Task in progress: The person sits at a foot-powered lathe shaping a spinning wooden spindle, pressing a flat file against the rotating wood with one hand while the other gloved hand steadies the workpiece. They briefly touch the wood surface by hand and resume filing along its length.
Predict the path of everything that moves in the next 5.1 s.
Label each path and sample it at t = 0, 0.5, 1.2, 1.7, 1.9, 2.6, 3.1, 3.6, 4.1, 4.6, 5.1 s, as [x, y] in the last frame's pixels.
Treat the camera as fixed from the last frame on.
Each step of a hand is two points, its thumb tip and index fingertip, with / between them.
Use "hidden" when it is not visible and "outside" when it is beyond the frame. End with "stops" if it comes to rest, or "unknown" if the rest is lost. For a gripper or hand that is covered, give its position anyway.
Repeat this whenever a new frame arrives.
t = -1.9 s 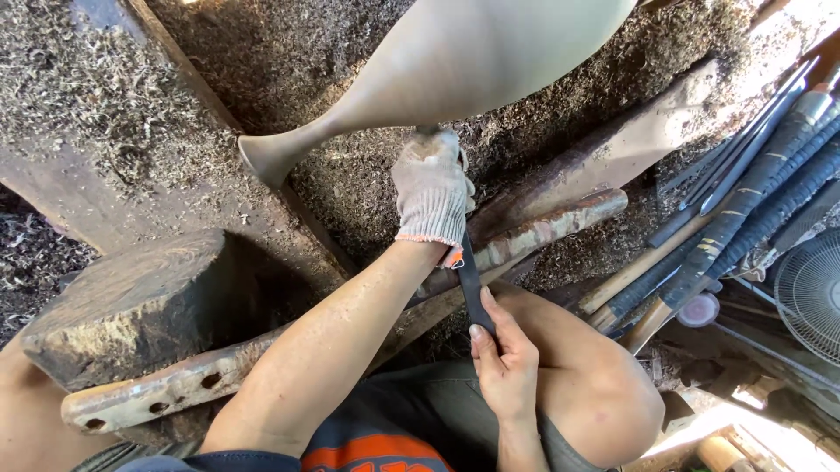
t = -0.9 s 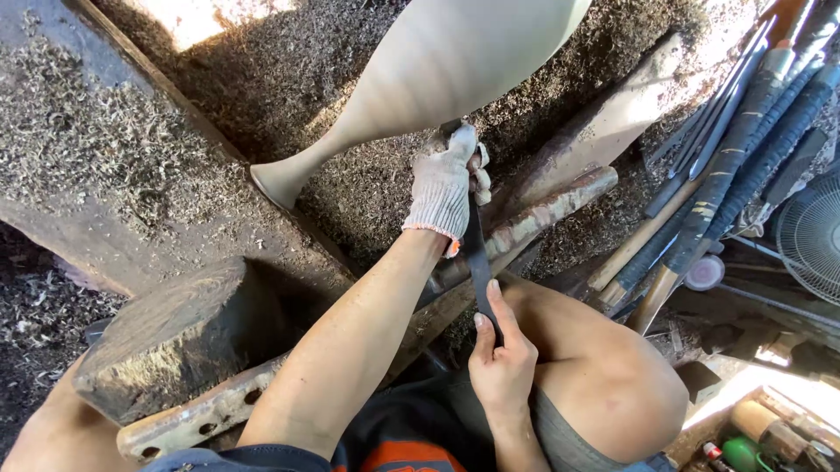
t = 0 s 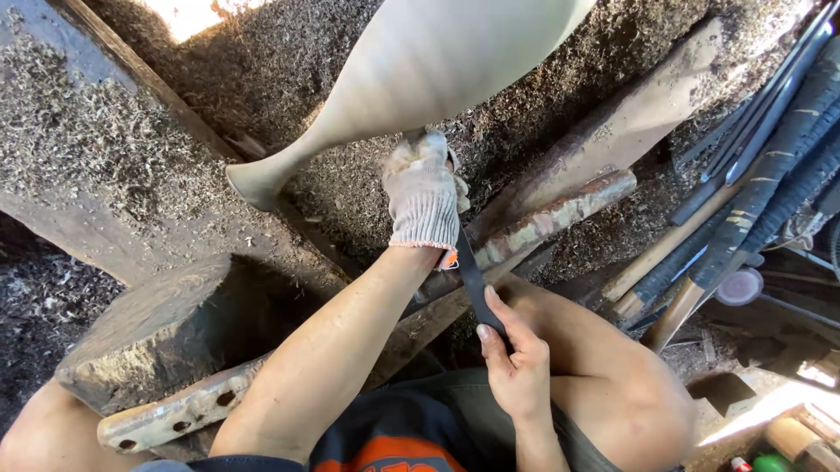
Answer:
flat dark metal file: [467, 265] [463, 265] [495, 249] [498, 233] [508, 237] [511, 229] [514, 222] [514, 228] [515, 238] [466, 256] [446, 253]
left hand: [434, 144]/[435, 157] [425, 157]/[413, 150] [464, 122]/outside [464, 152]/[448, 152] [467, 127]/[467, 137] [480, 121]/[487, 132] [496, 94]/[499, 116] [482, 100]/[492, 118] [464, 135]/[478, 142] [457, 137]/[454, 152] [430, 125]/[434, 143]
right hand: [481, 328]/[489, 292] [498, 339]/[498, 299] [512, 341]/[519, 302] [527, 311]/[531, 273] [534, 297]/[534, 259] [529, 293]/[537, 260] [526, 288]/[537, 258] [530, 292]/[540, 261] [538, 296]/[539, 260] [477, 335]/[485, 294] [458, 327]/[466, 290]

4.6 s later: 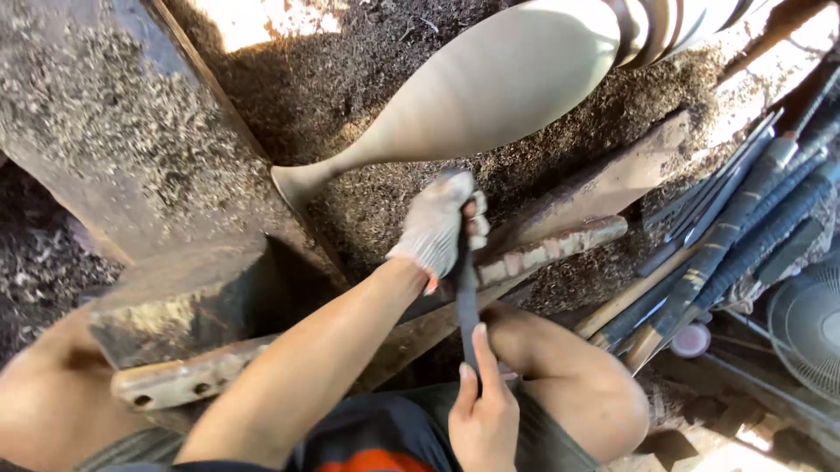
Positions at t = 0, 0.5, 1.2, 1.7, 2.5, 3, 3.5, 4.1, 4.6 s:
flat dark metal file: [466, 288] [448, 283] [433, 297] [416, 288] [400, 291] [399, 293] [408, 292] [424, 281] [423, 292]
left hand: [471, 180]/[467, 193] [448, 167]/[449, 183] [411, 167]/[416, 177] [417, 175]/[415, 175] [390, 167]/[395, 181] [379, 168]/[384, 183] [412, 183]/[417, 191] [436, 170]/[439, 189] [416, 168]/[422, 180]
right hand: [467, 365]/[480, 327] [449, 355]/[462, 321] [445, 362]/[457, 321] [418, 370]/[431, 328] [407, 367]/[421, 326] [410, 369]/[423, 328] [410, 364]/[424, 328] [419, 358]/[433, 323] [429, 365]/[443, 328]

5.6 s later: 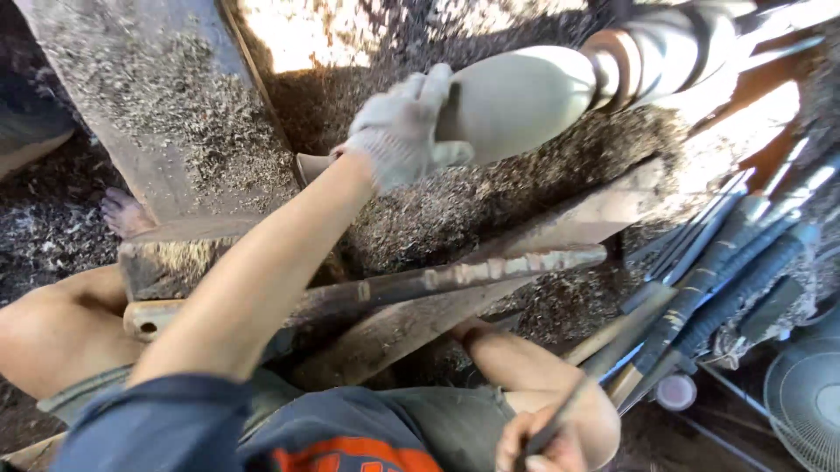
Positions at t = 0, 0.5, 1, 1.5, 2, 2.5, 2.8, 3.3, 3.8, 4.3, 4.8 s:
flat dark metal file: [597, 370] [630, 405] [664, 441] [640, 399] [598, 360] [444, 288] [450, 268] [460, 253] [461, 254] [455, 260] [427, 253]
wooden tool rest bar with holes and block base: [315, 302] [315, 302] [315, 302] [315, 302] [231, 318] [221, 296] [219, 312] stops
left hand: [469, 156]/[443, 72] [410, 186]/[400, 126] [414, 417]/[418, 406] [379, 406]/[383, 393] [372, 329]/[382, 308] [401, 277]/[400, 245] [468, 195]/[464, 200] [479, 169]/[473, 183] [466, 162]/[461, 173] [446, 166]/[446, 172] [445, 173]/[442, 179]

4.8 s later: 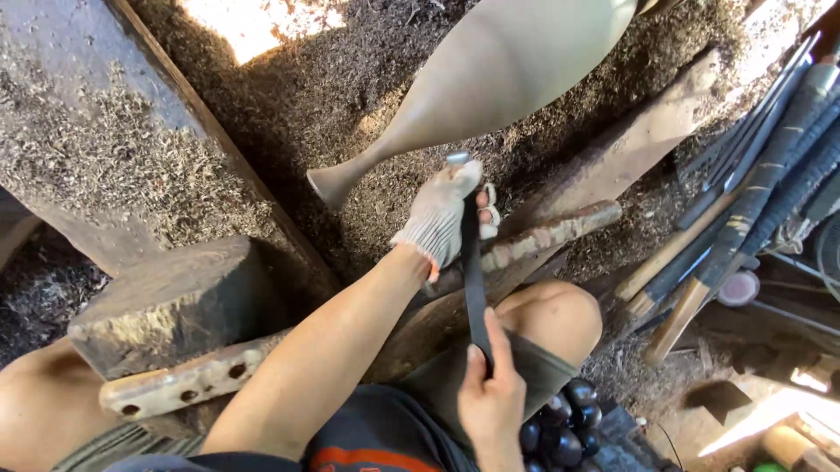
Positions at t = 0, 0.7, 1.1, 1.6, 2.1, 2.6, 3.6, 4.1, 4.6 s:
flat dark metal file: [472, 269] [453, 274] [451, 278] [442, 282] [445, 282] [432, 282] [428, 281] [425, 281] [434, 283]
left hand: [478, 168]/[475, 177] [452, 158]/[457, 169] [437, 166]/[441, 179] [416, 167]/[423, 179] [425, 163]/[433, 178] [437, 176]/[438, 183] [419, 165]/[427, 172] [396, 171]/[405, 185] [424, 169]/[430, 174]
right hand: [474, 348]/[492, 308] [455, 340]/[469, 309] [458, 343]/[471, 312] [457, 346]/[467, 313] [456, 346]/[469, 314] [440, 359]/[455, 328] [436, 353]/[448, 320] stops

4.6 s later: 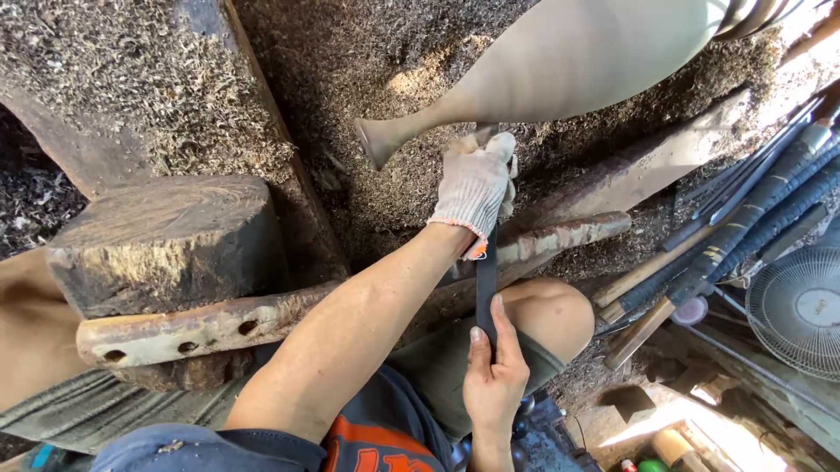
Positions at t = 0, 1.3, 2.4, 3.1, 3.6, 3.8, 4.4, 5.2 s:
flat dark metal file: [487, 262] [501, 261] [473, 262] [468, 259] [467, 259] stops
left hand: [506, 142]/[507, 149] [509, 134]/[507, 149] [498, 137]/[498, 156] [481, 136]/[482, 149] [471, 135]/[476, 151] [467, 136]/[472, 150] [448, 139]/[456, 157] [465, 134]/[470, 147]
right hand: [477, 330]/[496, 301] [495, 331]/[510, 297] [463, 333]/[481, 301] [465, 336]/[480, 302] [466, 335]/[480, 303] [467, 335]/[479, 302] [472, 335]/[481, 300] [463, 332]/[477, 301]

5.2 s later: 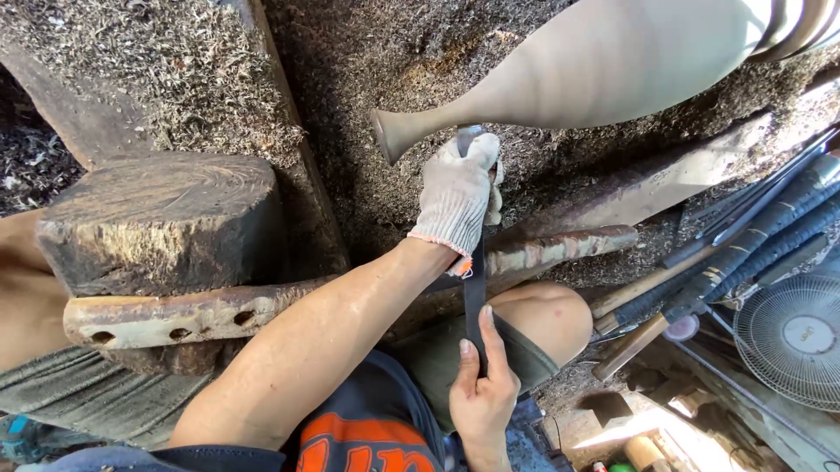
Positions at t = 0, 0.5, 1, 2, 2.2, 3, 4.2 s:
flat dark metal file: [475, 265] [474, 266] [475, 268] [498, 264] [501, 266] [511, 262] [469, 280]
left hand: [493, 139]/[496, 153] [479, 141]/[484, 159] [465, 144]/[473, 163] [505, 138]/[508, 155] [516, 142]/[516, 161] [555, 148]/[548, 165] [497, 152]/[493, 171]
right hand: [468, 342]/[486, 312] [472, 341]/[487, 309] [484, 346]/[496, 312] [491, 338]/[508, 302] [489, 339]/[506, 305] [488, 336]/[512, 309] [454, 364]/[477, 324]

